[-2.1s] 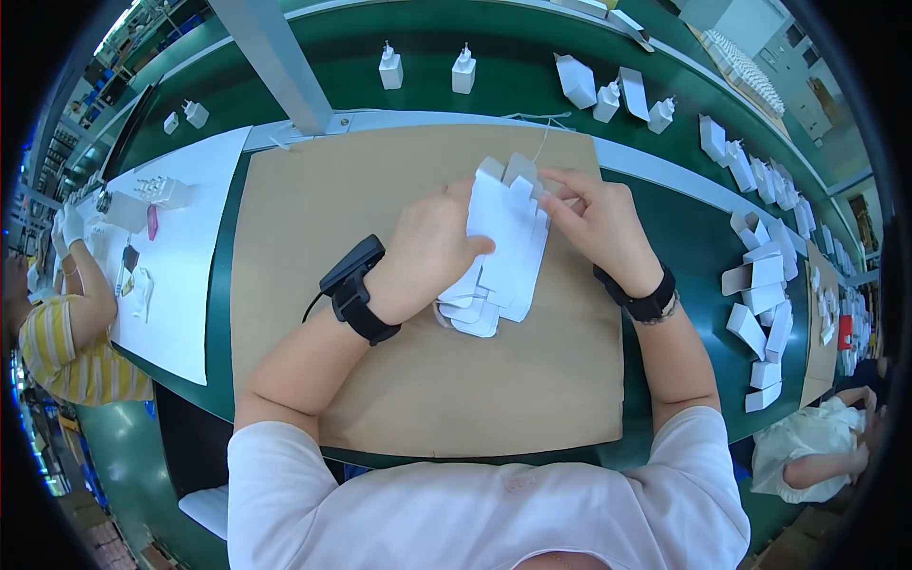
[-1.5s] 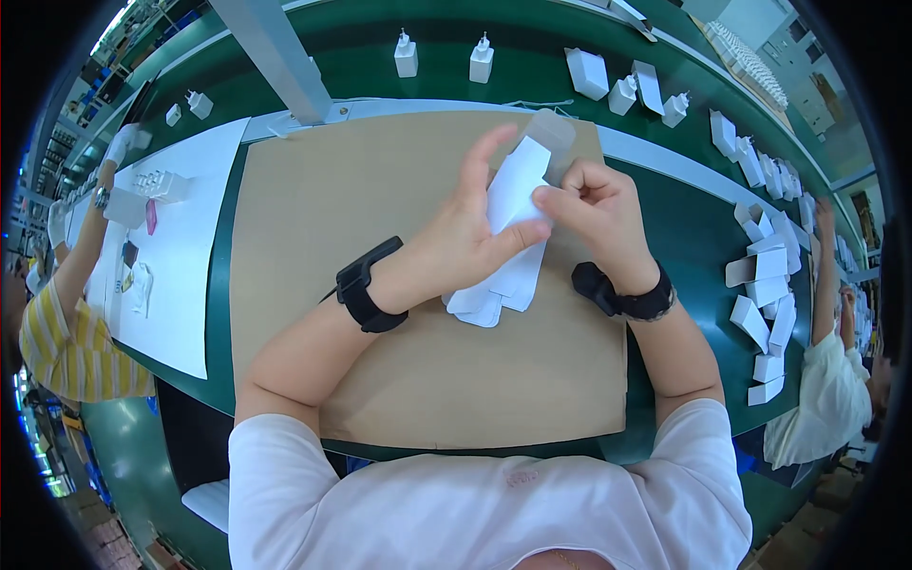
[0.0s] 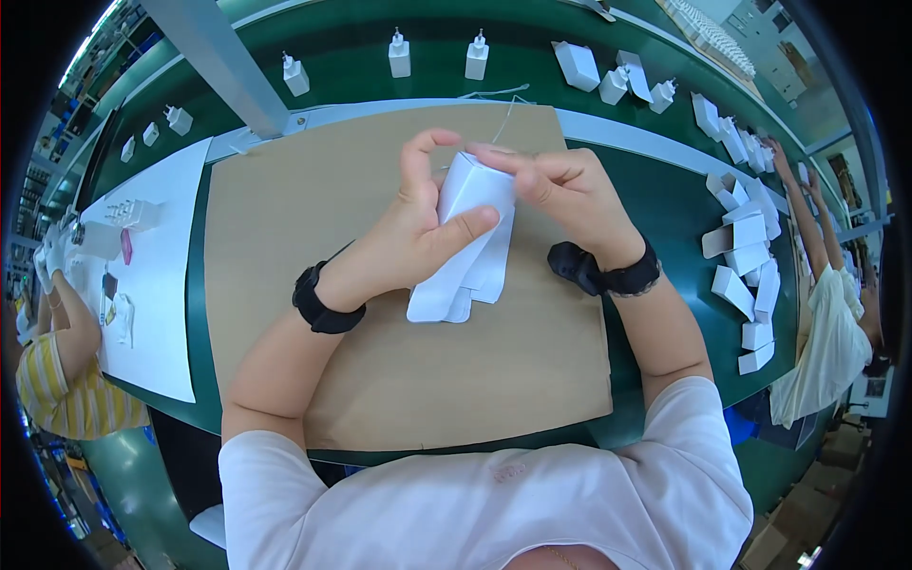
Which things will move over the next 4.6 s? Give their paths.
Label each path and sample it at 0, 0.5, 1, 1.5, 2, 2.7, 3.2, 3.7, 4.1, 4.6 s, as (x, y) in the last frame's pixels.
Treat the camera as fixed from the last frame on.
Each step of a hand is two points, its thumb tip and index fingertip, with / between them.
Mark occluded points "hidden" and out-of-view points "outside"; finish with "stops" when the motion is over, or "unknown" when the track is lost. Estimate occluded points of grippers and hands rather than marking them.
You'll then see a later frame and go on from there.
white carton: (467, 221) (461, 47) (515, 44) stops
white carton: (489, 268) (451, 239) (455, 161) (468, 203) (462, 231) (443, 222) (422, 215) (411, 211) (417, 188) (400, 186)
left hand: (492, 221)/(457, 140) (449, 257)/(416, 181) (443, 189)/(436, 175) (474, 226)/(435, 139) (468, 197)/(437, 144) (485, 242)/(438, 145) (472, 237)/(423, 134) (463, 245)/(417, 132) (450, 223)/(409, 143) (446, 234)/(403, 142)
right hand: (508, 181)/(485, 160) (467, 68)/(465, 34) (469, 167)/(474, 118) (464, 206)/(496, 186) (465, 180)/(448, 169) (492, 159)/(465, 144) (492, 168)/(453, 144) (478, 163)/(451, 126) (485, 146)/(486, 133) (514, 113)/(493, 109)

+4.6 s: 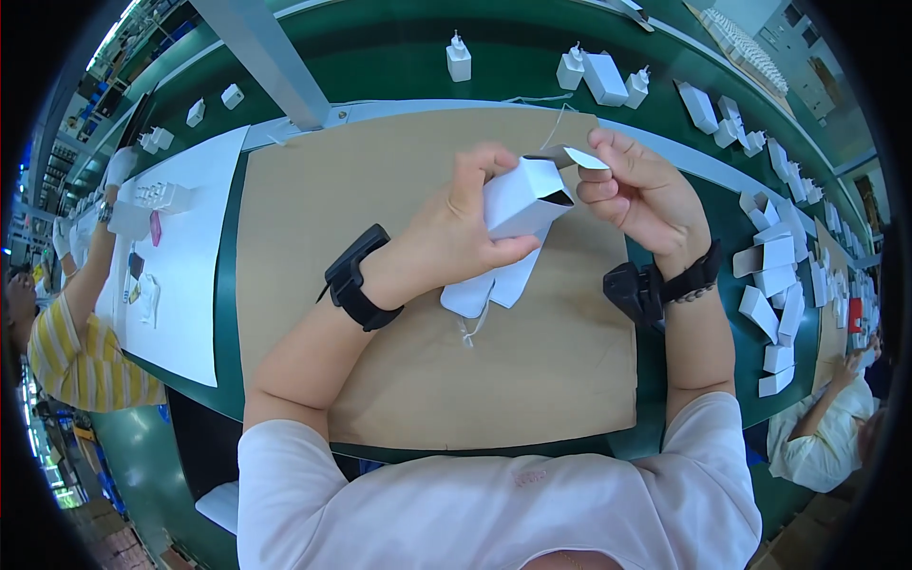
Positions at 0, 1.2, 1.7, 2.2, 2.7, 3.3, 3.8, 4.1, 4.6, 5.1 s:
white carton: (522, 199) (492, 198) (570, 56) stops
white carton: (510, 278) (510, 278) (488, 223) (484, 184) (481, 179) (483, 195) (487, 203) (489, 194) (486, 199) (511, 105)
left hand: (531, 243)/(506, 154) (524, 228)/(476, 137) (487, 248)/(479, 172) (489, 193)/(475, 161) (514, 217)/(464, 125) (504, 179)/(464, 132) (510, 206)/(470, 135) (511, 212)/(478, 130) (511, 207)/(477, 128) (490, 203)/(450, 126)
right hand: (611, 145)/(592, 137) (519, 192)/(497, 148) (583, 87)/(584, 50) (494, 166)/(504, 116) (485, 192)/(516, 187) (498, 171)/(490, 141) (522, 142)/(500, 125) (536, 152)/(501, 133) (524, 154)/(498, 126) (535, 97)/(531, 57)

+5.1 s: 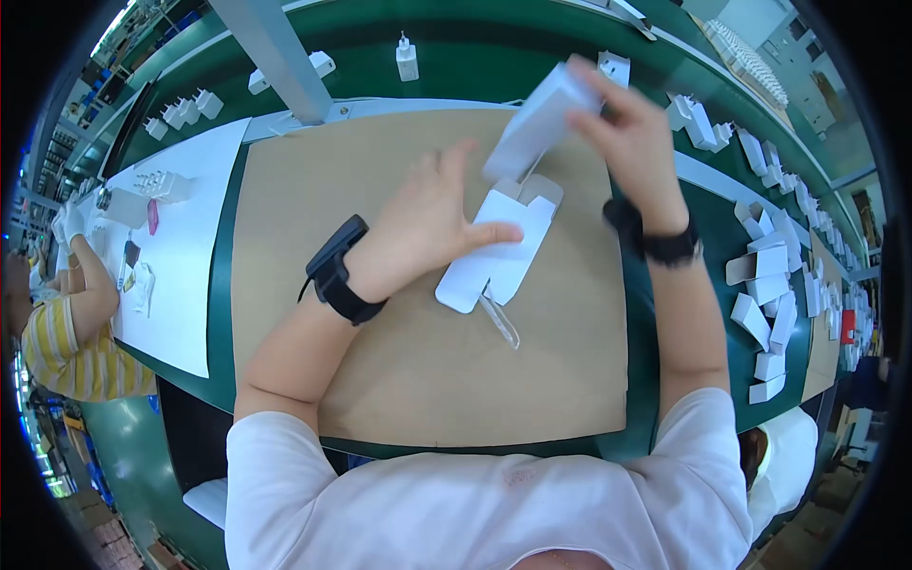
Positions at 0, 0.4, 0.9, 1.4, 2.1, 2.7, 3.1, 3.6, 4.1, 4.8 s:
white carton: (542, 120) (604, 85) stops
white carton: (502, 249) (505, 236) (502, 203) (500, 210) (493, 231) (478, 221) (450, 33) (408, 84) (391, 87) (482, 65)
white carton: hidden hidden (527, 247) (527, 247) (527, 247) (527, 247) (494, 232) (463, 234) (471, 284) (449, 161)
left hand: (513, 237)/(473, 143) (493, 259)/(482, 181) (500, 211)/(494, 184) (520, 210)/(483, 137) (512, 218)/(482, 150) (500, 204)/(469, 141) (483, 271)/(458, 187) (460, 263)/(462, 236) (453, 298)/(459, 276) (446, 167)/(438, 142)
right hand: (573, 118)/(571, 70) (564, 141)/(562, 114) (534, 176)/(532, 141) (506, 189)/(520, 163) (539, 179)/(511, 166) (520, 187)/(498, 167) (472, 41)/(469, 5) (483, 155)/(481, 139) (392, 110)/(399, 84) (514, 144)/(514, 97)

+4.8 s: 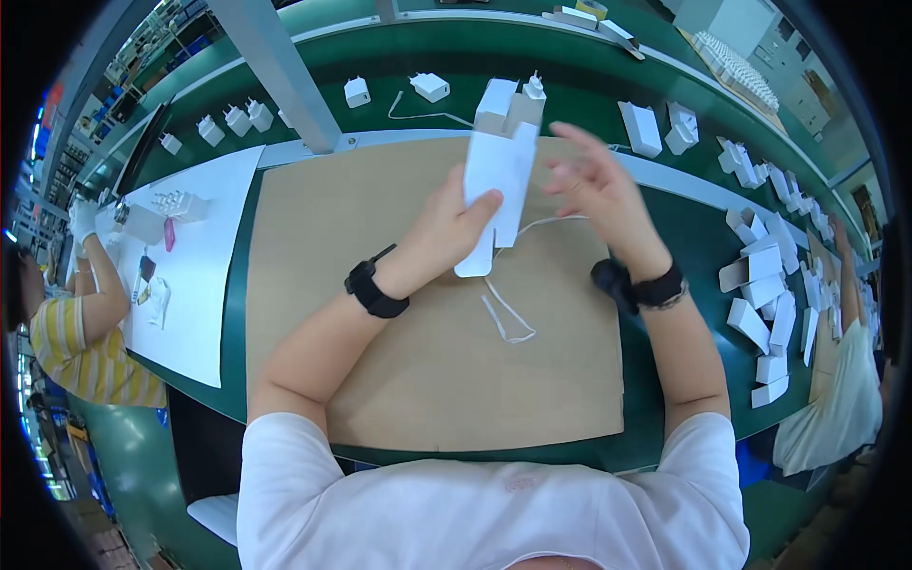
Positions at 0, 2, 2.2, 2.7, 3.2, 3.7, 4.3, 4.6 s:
white carton: (497, 188) (470, 229) (466, 220) (446, 87) (446, 87) hidden hidden hidden
bundle of flat white cartons: hidden hidden hidden hidden hidden (618, 520) (576, 427) (565, 433)
left hand: (498, 192)/(487, 171) (488, 219)/(461, 157) (478, 205)/(449, 150) (442, 189)/(424, 155) (457, 177)/(457, 150) (693, 402)/(715, 383) (663, 391)/(701, 376) (641, 365)/(659, 371)
right hand: (558, 173)/(555, 133) (500, 194)/(486, 169) (492, 184)/(482, 154) (510, 136)/(506, 107) (655, 413)/(680, 395) (659, 406)/(689, 407) (570, 437)/(572, 438) (573, 430)/(576, 435)

